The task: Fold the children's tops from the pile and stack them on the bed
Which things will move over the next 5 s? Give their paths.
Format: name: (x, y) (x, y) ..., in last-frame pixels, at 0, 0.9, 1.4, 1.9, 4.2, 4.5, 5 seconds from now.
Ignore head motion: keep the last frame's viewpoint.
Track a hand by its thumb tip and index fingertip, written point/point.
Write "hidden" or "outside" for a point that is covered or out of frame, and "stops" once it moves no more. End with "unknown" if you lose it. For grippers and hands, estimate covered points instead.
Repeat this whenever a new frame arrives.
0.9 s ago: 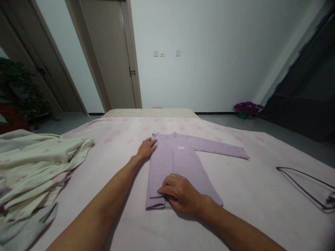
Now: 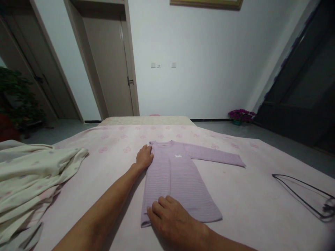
left hand: (151, 153)/(152, 147) (161, 159)/(160, 152) (166, 175)/(165, 164) (173, 210)/(175, 190) (207, 202)/(209, 200) (186, 202)/(191, 200) (164, 165)/(170, 166)
right hand: (155, 223)/(151, 218) (151, 225)/(151, 221) (162, 203)/(162, 203) (210, 158)/(207, 154) (207, 132)/(209, 132) (174, 126)/(176, 126) (159, 141)/(162, 138)

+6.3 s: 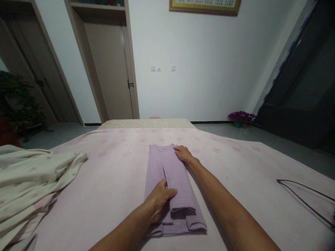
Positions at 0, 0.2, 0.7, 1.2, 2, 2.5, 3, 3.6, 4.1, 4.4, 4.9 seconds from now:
left hand: (180, 192)/(179, 180) (180, 194)/(177, 180) (174, 189)/(163, 171) (175, 192)/(170, 176) (177, 199)/(174, 183) (174, 204)/(175, 192) (172, 189)/(173, 186) (174, 178)/(170, 165) stops

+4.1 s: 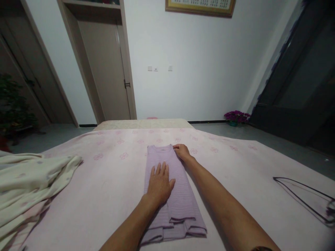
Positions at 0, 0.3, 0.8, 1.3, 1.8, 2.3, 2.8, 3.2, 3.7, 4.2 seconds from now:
left hand: (174, 179)/(168, 166) (174, 179)/(167, 166) (173, 179)/(167, 166) (170, 203)/(169, 183) (163, 249)/(173, 220) (161, 242)/(173, 223) (161, 244)/(177, 238) outside/(191, 241) outside outside
right hand: (176, 150)/(172, 148) (175, 151)/(172, 147) (170, 160)/(168, 153) (172, 197)/(169, 179) (175, 213)/(171, 191) (182, 206)/(176, 201) (192, 248)/(177, 203) (201, 241)/(190, 217) (206, 231)/(201, 229) (203, 230)/(198, 230)

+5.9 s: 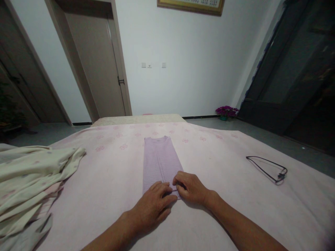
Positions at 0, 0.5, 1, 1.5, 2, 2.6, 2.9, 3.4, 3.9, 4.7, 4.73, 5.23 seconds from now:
left hand: (169, 210)/(179, 201) (169, 209)/(179, 200) (169, 210)/(179, 200) (169, 210)/(179, 200) (169, 210)/(179, 201) (166, 203)/(174, 194) (154, 187)/(160, 183) (142, 180)/(149, 177) (143, 181)/(151, 177) (144, 182)/(151, 181) (144, 182)/(151, 180) (146, 183)/(152, 178)
right hand: (182, 187)/(175, 187) (182, 187)/(175, 187) (182, 187)/(175, 187) (182, 187)/(175, 187) (181, 187)/(175, 186) (182, 188)/(176, 187) (182, 188)/(175, 187) (187, 172)/(184, 171) (185, 174)/(180, 167) (184, 176)/(177, 171) stops

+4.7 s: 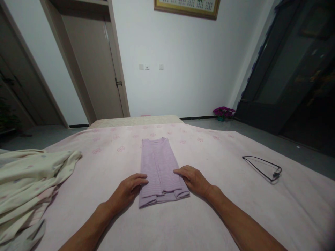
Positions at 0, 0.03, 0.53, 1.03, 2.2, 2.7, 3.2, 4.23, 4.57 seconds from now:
lilac long-sleeved children's top: (160, 169) (160, 169) (160, 169) (159, 169) (156, 168) (155, 167) (155, 167) (154, 163) (151, 164)
left hand: (141, 185)/(148, 183) (141, 184)/(148, 182) (143, 185)/(149, 180) (141, 184)/(149, 181) (142, 167)/(142, 173) (138, 166)/(137, 167) (135, 172)/(138, 171) (135, 175)/(140, 167) (131, 166)/(133, 164)
right hand: (181, 177)/(174, 173) (181, 177)/(174, 173) (181, 178)/(174, 173) (180, 182)/(173, 174) (174, 161)/(172, 166) (172, 161)/(172, 155) (175, 164)/(170, 162) (173, 168)/(168, 158) (170, 160)/(168, 162)

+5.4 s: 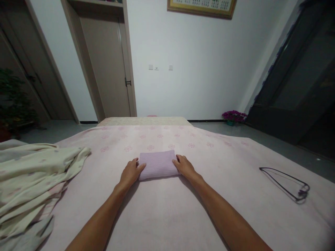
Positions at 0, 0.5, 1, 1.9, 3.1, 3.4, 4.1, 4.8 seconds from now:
lilac long-sleeved children's top: (158, 165) (160, 165) (161, 174) (160, 174) (191, 149) (196, 134) (192, 140) (192, 141)
left hand: (144, 164)/(139, 159) (148, 164)/(145, 165) (134, 178)/(142, 174) (147, 186)/(153, 184) (138, 170)/(139, 163) (138, 170)/(139, 163) (138, 171)/(139, 163) (140, 172)/(143, 168)
right hand: (173, 160)/(174, 157) (176, 163)/(176, 162) (187, 175)/(183, 172) (164, 188)/(161, 169) (196, 147)/(197, 145) (198, 136)/(199, 134) (189, 141)/(190, 140) (180, 148)/(180, 142)

